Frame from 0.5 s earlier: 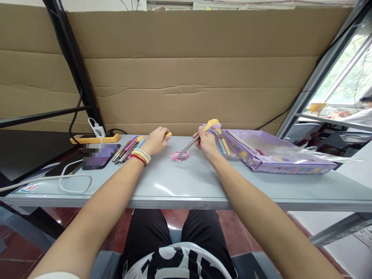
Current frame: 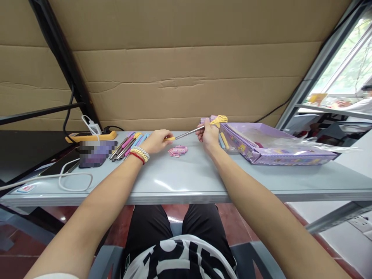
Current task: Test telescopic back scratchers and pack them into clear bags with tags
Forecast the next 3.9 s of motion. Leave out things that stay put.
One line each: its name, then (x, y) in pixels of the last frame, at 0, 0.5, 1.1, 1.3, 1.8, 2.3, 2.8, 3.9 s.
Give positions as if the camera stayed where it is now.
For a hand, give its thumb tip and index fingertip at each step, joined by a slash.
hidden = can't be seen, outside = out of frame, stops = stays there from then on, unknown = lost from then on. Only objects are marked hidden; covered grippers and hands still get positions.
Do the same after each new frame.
telescopic back scratcher with yellow claw: (202, 128) (197, 127) (195, 128) (192, 127) (186, 135) (185, 135) (188, 136) (204, 138)
yellow handle sleeve: (170, 139) (167, 131) (169, 134) (164, 133) (160, 135) (162, 136) (169, 138) (196, 160)
left hand: (171, 141)/(172, 140) (167, 132)/(169, 133) (173, 135)/(172, 137) (171, 133)/(165, 139) (160, 137)/(156, 136) (162, 137)/(160, 140) (171, 140)/(166, 145) (205, 166)/(196, 170)
right hand: (207, 114)/(199, 127) (200, 116)/(196, 125) (196, 118)/(191, 126) (203, 117)/(201, 124) (192, 130)/(194, 134) (189, 134)/(193, 142) (190, 133)/(191, 132) (195, 100)/(208, 121)

